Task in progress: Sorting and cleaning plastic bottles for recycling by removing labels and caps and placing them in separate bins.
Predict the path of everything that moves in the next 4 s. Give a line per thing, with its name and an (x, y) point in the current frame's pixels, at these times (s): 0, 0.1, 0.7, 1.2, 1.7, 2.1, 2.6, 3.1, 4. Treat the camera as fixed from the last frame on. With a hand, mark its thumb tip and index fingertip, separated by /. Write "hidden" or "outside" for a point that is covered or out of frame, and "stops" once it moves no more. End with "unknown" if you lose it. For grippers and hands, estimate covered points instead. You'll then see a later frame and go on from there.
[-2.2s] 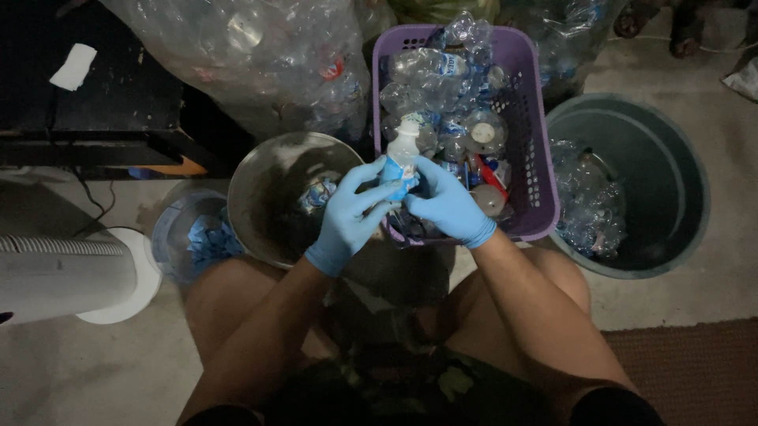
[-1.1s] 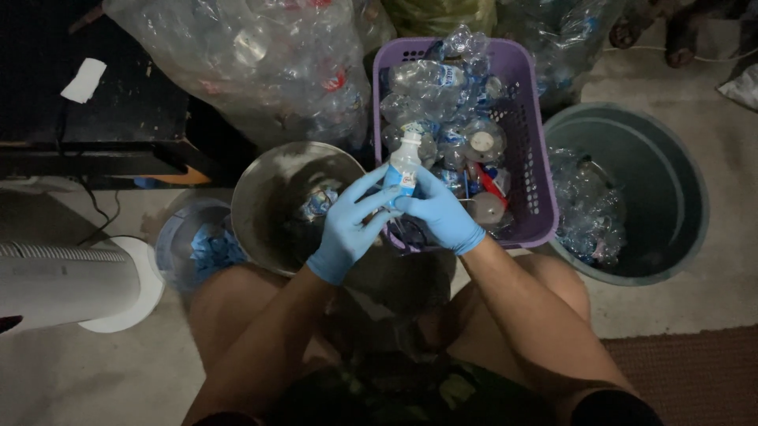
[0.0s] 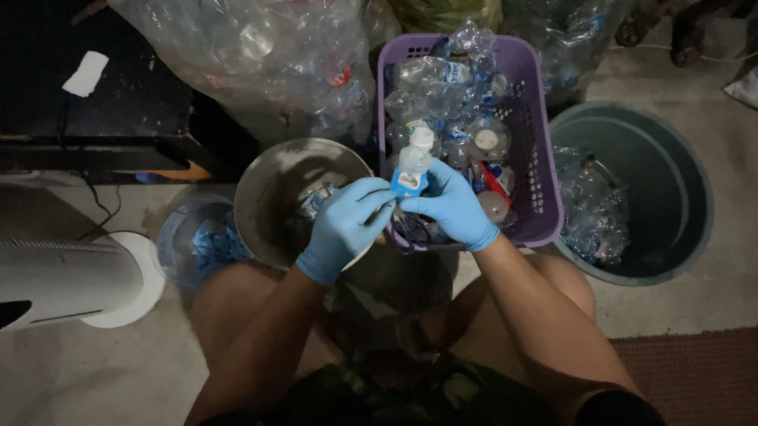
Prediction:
small white plastic bottle: (413, 163) (412, 164) (412, 167) (418, 163) (396, 161) (421, 164) (416, 166) (410, 168) (394, 172)
right hand: (398, 207)/(402, 165) (398, 206)/(404, 168) (395, 205)/(401, 169) (399, 206)/(404, 169) (414, 182)/(409, 170) (409, 179)/(410, 170) (401, 182)/(412, 174) stops

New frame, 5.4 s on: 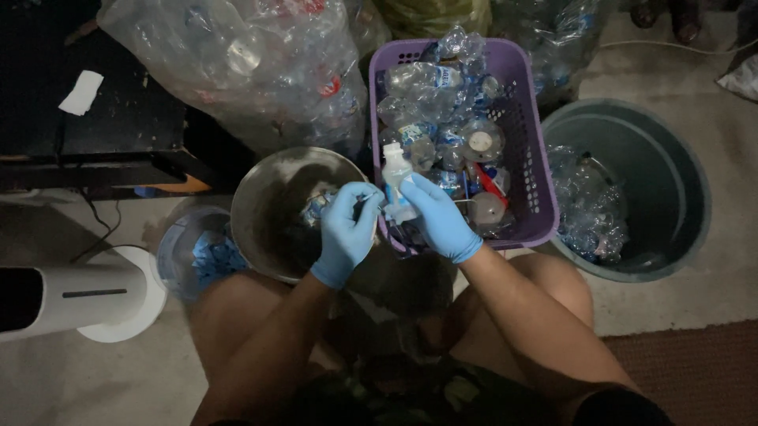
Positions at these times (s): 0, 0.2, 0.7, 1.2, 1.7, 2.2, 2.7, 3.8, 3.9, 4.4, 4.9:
small white plastic bottle: (398, 183) (399, 182) (396, 184) (393, 189) (397, 183) (397, 183) (397, 182) (415, 192) (411, 193) (402, 191) (401, 183)
blue bottle label: (393, 193) (394, 190) (391, 193) (392, 196) (396, 196) (390, 210) (372, 201) (386, 207) (396, 214) (378, 204) (377, 204)
left hand: (377, 194)/(377, 193) (381, 202)/(371, 183) (394, 206)/(387, 203) (377, 190)/(373, 198) (404, 210)/(388, 199) (390, 202)/(383, 199) (376, 194)/(375, 198) (393, 199)/(391, 195) (407, 193)/(390, 183) (385, 189)/(385, 187) (391, 198)/(376, 172)
right hand: (400, 180)/(406, 172) (401, 183)/(396, 175) (405, 186)/(402, 156) (400, 182)/(393, 166) (406, 181)/(404, 158) (397, 187)/(397, 168) (401, 184)/(397, 172) (407, 178)/(410, 174) (410, 179)/(412, 175) (402, 176)/(401, 170) (398, 182)/(395, 175)

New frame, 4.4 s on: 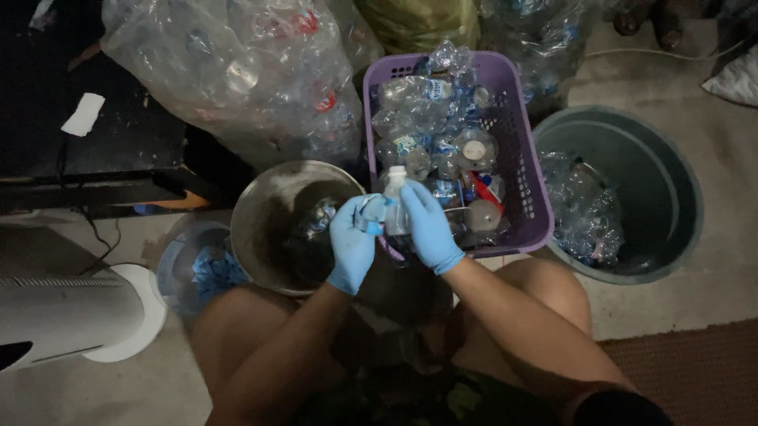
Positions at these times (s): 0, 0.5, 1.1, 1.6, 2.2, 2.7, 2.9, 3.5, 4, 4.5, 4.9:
blue bottle label: (373, 213) (372, 213) (364, 210) (381, 229) (383, 228) (369, 217) (365, 216) (378, 221) (384, 227) (376, 239) (371, 239)
left hand: (380, 199)/(380, 196) (386, 207)/(371, 183) (387, 206)/(377, 198) (372, 204)/(373, 196) (379, 197)/(374, 196) (361, 194)/(357, 195) (364, 195)/(361, 191) (375, 204)/(372, 200) (384, 205)/(372, 198) (371, 201)/(368, 204) (362, 196)/(366, 199)
right hand: (395, 186)/(395, 179) (392, 191)/(389, 184) (397, 186)/(393, 176) (390, 190)/(387, 181) (392, 191)/(389, 176) (387, 198)/(389, 187) (391, 191)/(392, 182) (385, 199)/(380, 189) (389, 197)/(382, 187) (389, 196)/(383, 185) (400, 190)/(391, 183)

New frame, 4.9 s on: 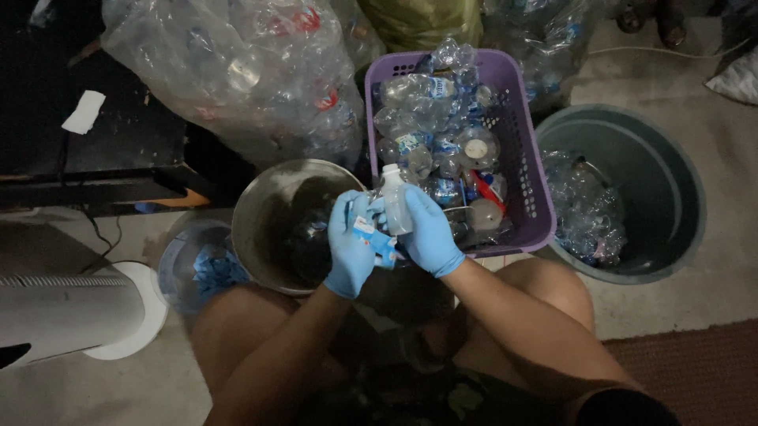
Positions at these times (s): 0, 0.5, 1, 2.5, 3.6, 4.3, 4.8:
small white plastic bottle: (396, 200) (383, 204) (380, 194) (379, 197) (393, 198) (384, 205) (373, 221)
blue bottle label: (373, 238) (362, 249) (353, 206) (363, 221) (341, 203) hidden hidden
left hand: (364, 195)/(368, 198) (394, 199)/(374, 187) (362, 191)/(356, 186) (374, 194)/(360, 191) (342, 195)/(343, 188) (373, 189)/(375, 170) (378, 191)/(377, 196)
right hand: (402, 189)/(393, 182) (395, 195)/(394, 181) (390, 199)/(386, 177) (389, 201)/(387, 181) (389, 208)/(385, 187) (380, 219)/(379, 206) (362, 248)/(365, 241)

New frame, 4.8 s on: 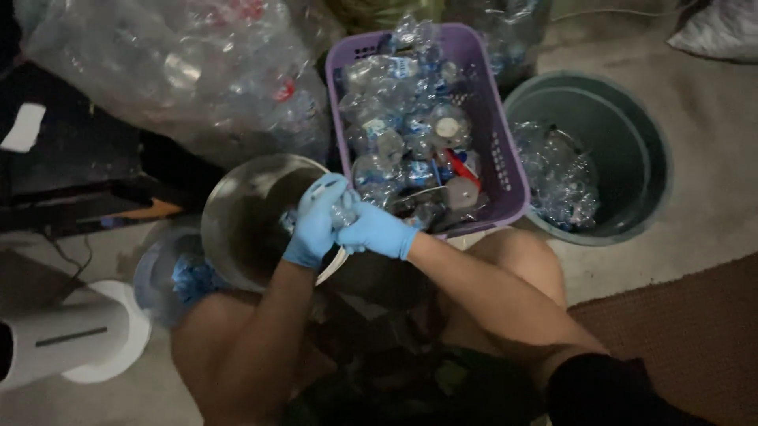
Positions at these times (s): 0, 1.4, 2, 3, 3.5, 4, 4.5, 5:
small white plastic bottle: (341, 211) (582, 159) hidden hidden hidden hidden (569, 181) (569, 181)
left hand: (343, 180)/(344, 185) (372, 228)/(355, 204) (377, 219)/(360, 203) (149, 129)/(152, 125) unknown
right hand: (333, 239)/(335, 232) (589, 153)/(576, 160) (568, 151)/(581, 141) (314, 205)/(321, 160) (323, 194)/(321, 157) (321, 200)/(319, 160) (329, 219)/(337, 183) (376, 237)/(373, 212)

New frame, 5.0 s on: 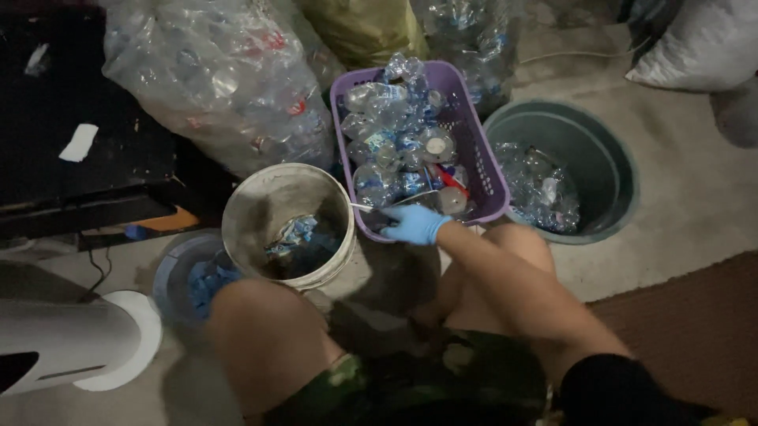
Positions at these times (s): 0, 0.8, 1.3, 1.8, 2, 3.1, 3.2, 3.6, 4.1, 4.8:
crumpled clear bottle with blue label: hidden hidden (361, 197) (327, 192) (325, 198) (320, 211) (318, 212) (334, 193) (316, 199) (331, 199)
dark-handled knife: (381, 213) (381, 216) hidden hidden hidden (389, 221) (389, 221) (393, 224) (396, 228) (390, 179)
right hand: (382, 234)/(379, 214) (380, 207)/(385, 201) (381, 213)/(381, 197) (400, 238)/(400, 226) (395, 239)/(402, 228) (331, 251)/(341, 230) (330, 250)/(339, 233) (338, 239)/(343, 220) (410, 216)/(411, 215) (396, 207)/(398, 198)

